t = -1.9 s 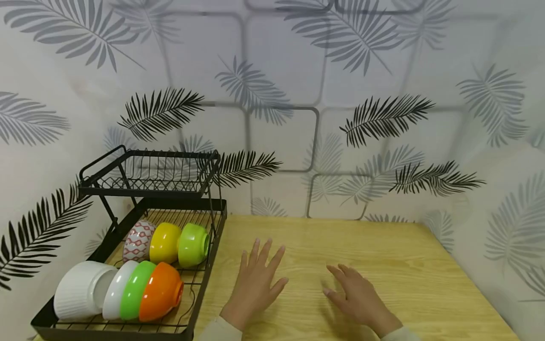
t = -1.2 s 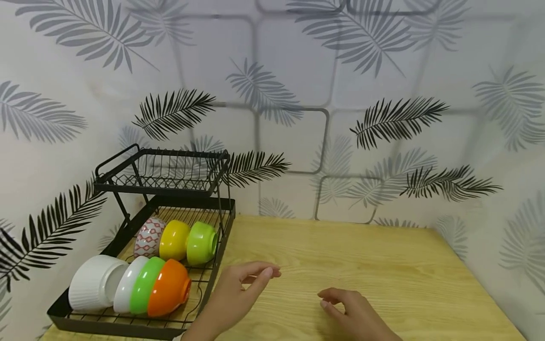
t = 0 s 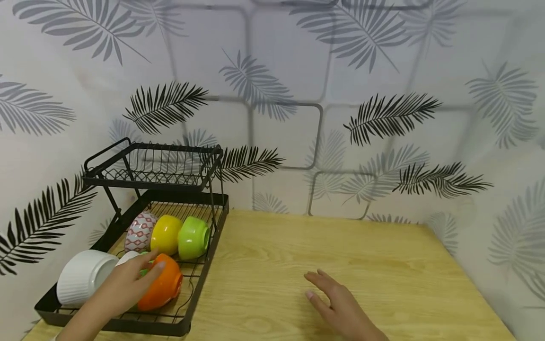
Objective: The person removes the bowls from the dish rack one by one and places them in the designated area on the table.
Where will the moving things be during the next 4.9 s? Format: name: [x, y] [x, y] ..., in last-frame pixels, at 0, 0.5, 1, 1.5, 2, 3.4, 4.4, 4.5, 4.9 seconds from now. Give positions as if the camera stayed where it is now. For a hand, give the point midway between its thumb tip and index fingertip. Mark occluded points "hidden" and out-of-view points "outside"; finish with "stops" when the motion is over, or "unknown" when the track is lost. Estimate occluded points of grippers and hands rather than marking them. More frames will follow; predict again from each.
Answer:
orange plastic bowl: [163, 283] [163, 283] [161, 282] [163, 281] [163, 282] [186, 274] [230, 273] [234, 272] [251, 270]
left hand: [174, 249] [170, 256] [168, 267] [166, 275] [164, 275] [180, 276] [228, 288] [231, 289] [246, 290]

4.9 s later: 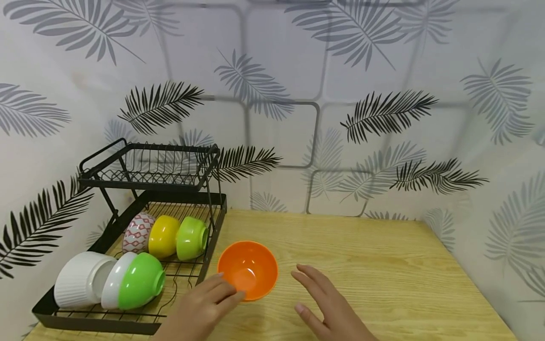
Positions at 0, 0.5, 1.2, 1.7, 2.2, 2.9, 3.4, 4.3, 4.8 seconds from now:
orange plastic bowl: [248, 270] [266, 273] [277, 281] [276, 280] [277, 273] [290, 252] stops
left hand: [244, 289] [262, 289] [269, 293] [269, 293] [260, 285] [211, 255] [184, 249] [158, 255] [157, 255]
right hand: [293, 279] [289, 283] [285, 300] [287, 300] [287, 289] [298, 266] [298, 259] [298, 262] [292, 258]

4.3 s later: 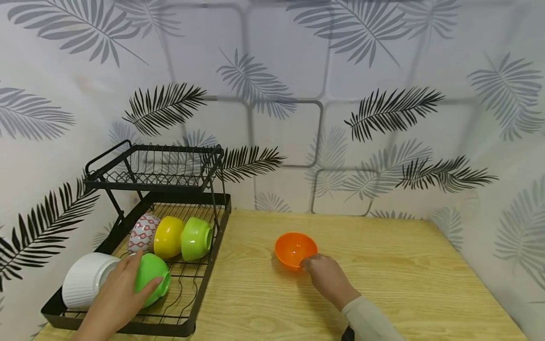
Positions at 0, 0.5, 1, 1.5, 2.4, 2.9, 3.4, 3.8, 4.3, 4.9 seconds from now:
bright green plastic bowl: [151, 279] [151, 279] [152, 280] [152, 279] [152, 281] [152, 280] [153, 281] [154, 281] [158, 279] [169, 272]
left hand: [163, 256] [162, 256] [160, 258] [157, 264] [151, 271] [150, 272] unknown
right hand: [303, 262] [297, 258] [299, 257] [299, 262] [299, 268] [298, 272] stops

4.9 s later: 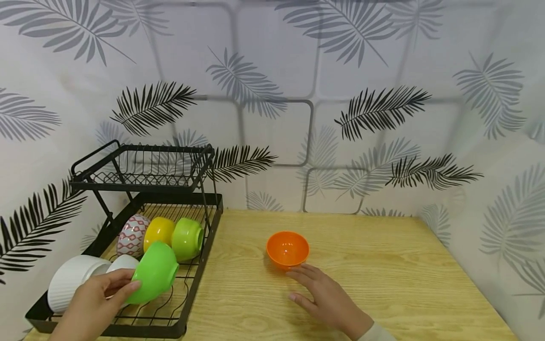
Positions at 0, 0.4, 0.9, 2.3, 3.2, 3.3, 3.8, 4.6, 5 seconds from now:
bright green plastic bowl: [154, 273] [183, 268] [219, 274] [263, 273] [280, 279] [280, 280] [282, 280] [281, 267] [289, 253]
left hand: [153, 269] [177, 272] [217, 280] [253, 284] [274, 303] [274, 300] [269, 291] [253, 284] [220, 273]
right hand: [288, 274] [289, 273] [291, 273] [291, 277] [294, 295] [294, 296] [294, 297] [292, 284] [296, 271]

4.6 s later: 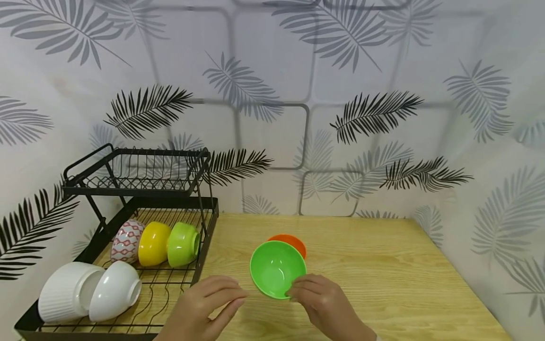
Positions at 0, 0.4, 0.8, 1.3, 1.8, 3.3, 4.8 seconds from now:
bright green plastic bowl: [278, 270] [286, 256] [293, 244] [289, 242] [287, 245] [285, 248] [285, 249]
left hand: [250, 288] [216, 277] [183, 268] [156, 260] [135, 260] [122, 271] [119, 280]
right hand: [289, 287] [292, 274] [297, 263] [291, 256] [288, 256] [286, 257] [282, 264]

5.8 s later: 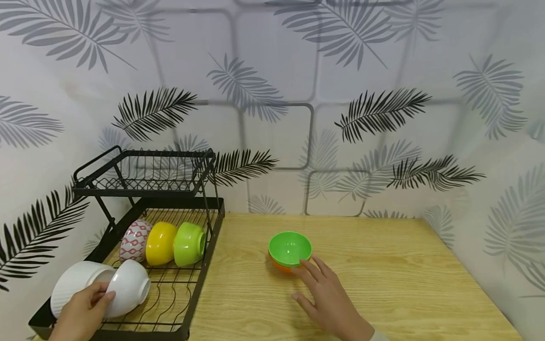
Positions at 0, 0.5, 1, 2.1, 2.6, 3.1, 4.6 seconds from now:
smooth white bowl: [127, 288] [128, 287] [132, 284] [163, 269] [181, 269] [207, 270] [260, 270]
left hand: [127, 280] [128, 280] [131, 278] [155, 274] [177, 290] [205, 298] [252, 290]

